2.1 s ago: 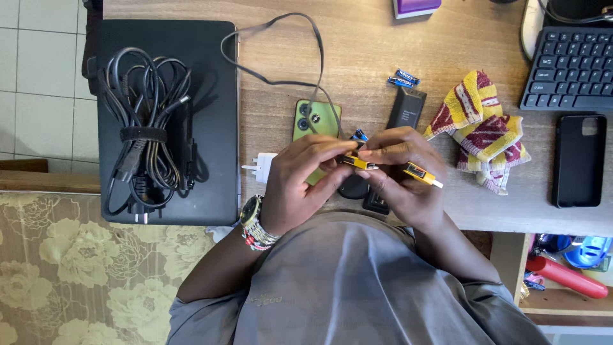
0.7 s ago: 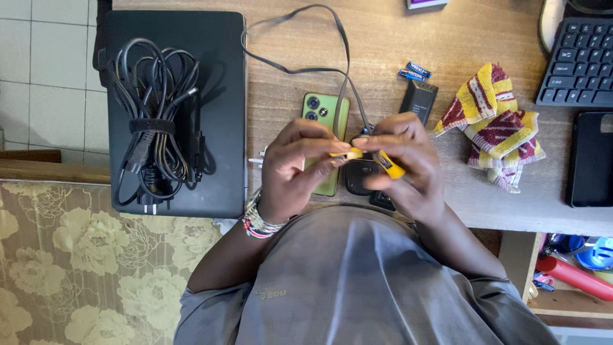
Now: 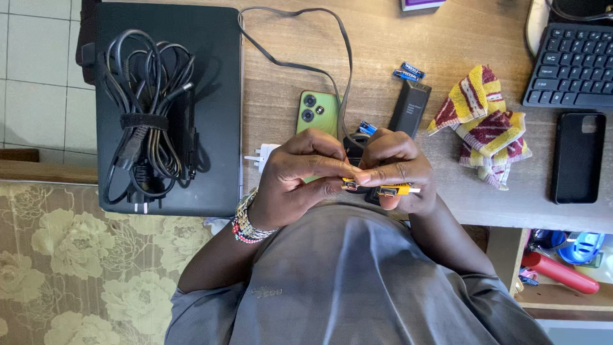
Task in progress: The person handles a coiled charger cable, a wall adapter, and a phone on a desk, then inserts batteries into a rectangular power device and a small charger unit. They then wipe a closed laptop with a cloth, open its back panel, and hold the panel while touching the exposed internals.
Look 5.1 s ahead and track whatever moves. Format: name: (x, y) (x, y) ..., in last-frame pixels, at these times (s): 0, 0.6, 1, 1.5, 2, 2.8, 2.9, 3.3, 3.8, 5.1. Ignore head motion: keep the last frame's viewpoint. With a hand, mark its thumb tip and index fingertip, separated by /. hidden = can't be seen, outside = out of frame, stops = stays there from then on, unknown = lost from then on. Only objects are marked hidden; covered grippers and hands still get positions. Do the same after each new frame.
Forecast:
flat black charging cable with yellow connectors: (350, 62) (340, 91) (357, 96) (359, 99) (370, 96) (396, 83) (395, 82) (388, 59) (393, 45) (399, 58)
white wall adapter: (265, 158) (265, 158) (286, 170) (293, 171) (294, 167) (297, 165) (297, 164) (284, 118) (275, 117) (273, 118)
green smartphone: (318, 120) (318, 120) (318, 120) (318, 120) (318, 120) (318, 120) (318, 120) (318, 120) (318, 120) (322, 145)
left hand: (347, 188)/(354, 171) (322, 185)/(318, 142) (293, 189)/(295, 143) (299, 194)/(294, 147) (302, 188)/(299, 148) (305, 179)/(311, 145) (307, 178)/(311, 141) (294, 138)/(281, 89) (282, 133)/(268, 87) (337, 200)/(319, 140)
right hand: (390, 209)/(362, 180) (339, 191)/(333, 175) (343, 185)/(338, 173) (345, 172)/(341, 154) (327, 173)/(323, 135) (345, 168)/(320, 121) (343, 163)/(320, 118) (354, 164)/(360, 111) (379, 179)/(373, 171) (389, 176)/(370, 160)

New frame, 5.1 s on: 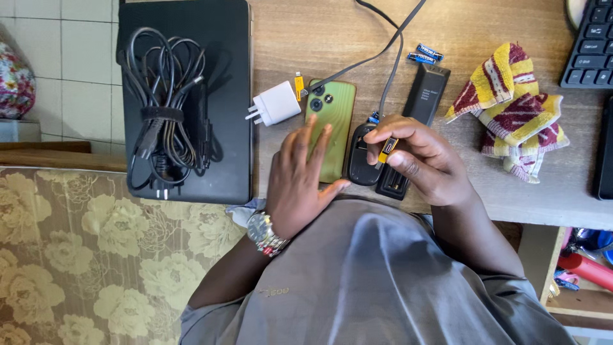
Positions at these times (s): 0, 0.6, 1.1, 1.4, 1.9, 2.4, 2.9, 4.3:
flat black charging cable with yellow connectors: (399, 32) (423, 27) (402, 28) (403, 30) (398, 24) (406, 39) (390, 50) (400, 30)
green smartphone: (330, 130) (334, 149) (309, 134) (314, 110) (362, 141) (347, 200) (329, 167) (306, 149)
left hand: (347, 186)/(325, 125) (323, 193)/(318, 129) (271, 175)/(306, 123) (291, 118)/(312, 99) (321, 164)/(304, 129) (342, 239)/(357, 156) (348, 209)/(337, 138) (340, 185)/(330, 128)
right hand: (393, 158)/(373, 142) (401, 157)/(383, 135) (400, 158)/(384, 139) (373, 169)/(364, 151) (404, 165)/(394, 144) (376, 197)/(357, 177) (394, 192)/(391, 172) (385, 170)/(386, 160)

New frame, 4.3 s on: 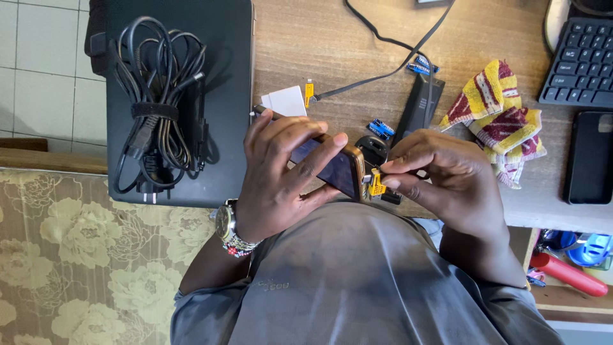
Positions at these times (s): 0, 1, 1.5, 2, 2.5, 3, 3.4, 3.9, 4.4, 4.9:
flat black charging cable with yellow connectors: (415, 51) (422, 53) (439, 84) (435, 20) outside outside outside outside outside outside
white wall adapter: (284, 103) (284, 103) (284, 103) (284, 103) (284, 103) (284, 103) (284, 103) (284, 103) (292, 142) outside
green smartphone: (321, 161) (303, 137) (333, 3) outside outside outside outside stops
left hand: (340, 196)/(341, 140) (330, 168)/(341, 115) (287, 15)/outside unknown
right hand: (390, 185)/(392, 174) (376, 168)/(383, 137) (392, 113)/(410, 43) (406, 5)/outside outside outside outside outside (307, 141)/(275, 120) (444, 19)/outside

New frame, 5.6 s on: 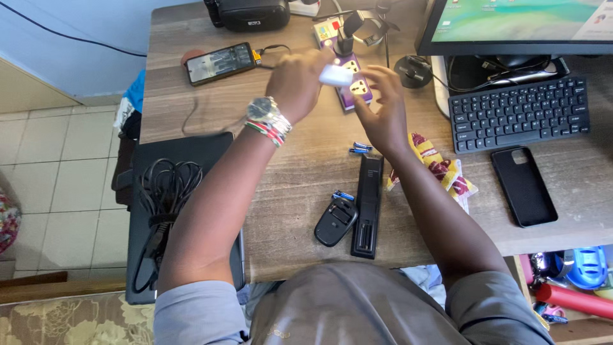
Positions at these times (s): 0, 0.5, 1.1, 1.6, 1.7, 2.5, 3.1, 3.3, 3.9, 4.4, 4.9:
flat black charging cable with yellow connectors: (235, 120) (254, 135) (254, 135) (254, 135) (254, 135) (254, 135) (254, 135) (254, 135) (254, 135) (254, 135) (266, 131)
white wall adapter: (336, 76) (350, 61) (365, 45) (358, 53) (357, 53) (355, 53) (351, 62) stops
green smartphone: (220, 63) (220, 63) (220, 63) (220, 63) (220, 63) (220, 63) (220, 63) (220, 63) (208, 66) (207, 62) hidden
left hand: (322, 77)/(333, 62) (342, 84)/(353, 69) (337, 89)/(342, 64) (339, 87)/(346, 65) (337, 87)/(344, 67) (363, 163)/(360, 147) (298, 195)/(288, 172) (293, 196)/(282, 177) (285, 200)/(278, 174) (283, 196)/(279, 170) (290, 169)/(285, 141)
right hand: (350, 101)/(363, 72) (342, 95)/(344, 66) (361, 62)/(370, 30) (350, 65)/(365, 37) (352, 65)/(366, 41) (348, 67)/(364, 37) (264, 98)/(264, 84) (239, 86)/(226, 58) (226, 81)/(219, 54) (241, 86)/(230, 60) (317, 133)/(311, 110)

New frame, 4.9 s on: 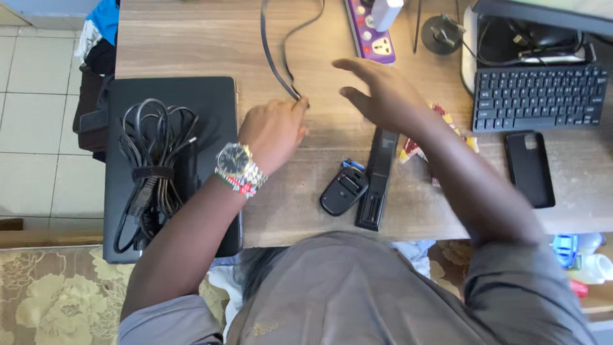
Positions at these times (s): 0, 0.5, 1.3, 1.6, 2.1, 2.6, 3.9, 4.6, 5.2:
flat black charging cable with yellow connectors: (283, 81) (301, 60) (311, 93) stops
black wireless mouse: (344, 191) (344, 191) (344, 191) (349, 189) (305, 164) (284, 152) (297, 151) stops
blue batteries: (376, 118) (376, 118) (376, 118) (376, 118) (374, 116) (371, 109) (349, 199) (360, 209) (357, 207)
left hand: (305, 129)/(303, 96) (319, 113)/(320, 71) (343, 162)/(338, 126) (351, 210)/(338, 157) (305, 183)/(297, 140) (287, 171)/(274, 129) (350, 201)/(341, 196) (360, 207)/(345, 209) (361, 203)/(348, 210)
right hand: (343, 92)/(338, 62) (370, 167)/(364, 152) (372, 175)/(370, 167) (367, 166)/(366, 157) (371, 122)/(369, 109) (370, 116)/(365, 104) (353, 200)/(354, 188) (364, 204)/(371, 208) (364, 198)/(374, 211)

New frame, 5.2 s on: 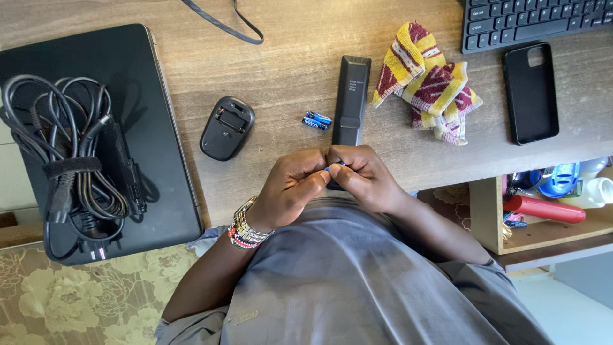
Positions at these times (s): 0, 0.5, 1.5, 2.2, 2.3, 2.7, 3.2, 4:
long black remote control: (349, 120) (349, 120) (349, 120) (341, 130) (338, 127) (345, 129) (348, 130) (282, 130)
blue batteries: (331, 168) (320, 177) (389, 107) (354, 128) (352, 128) (353, 125) (361, 135) (346, 137)
left hand: (327, 175)/(314, 184) (313, 184)/(309, 188) (337, 170)/(331, 126) (337, 177)/(322, 123) (334, 174)/(321, 125) (331, 168)/(321, 125) (325, 165)/(319, 121) (271, 134)/(286, 121)
right hand: (331, 168)/(345, 178) (322, 185)/(339, 183) (387, 118)/(387, 117) (357, 139)/(354, 119) (356, 140)/(351, 121) (353, 137)/(348, 116) (353, 146)/(349, 123) (353, 146)/(341, 131)

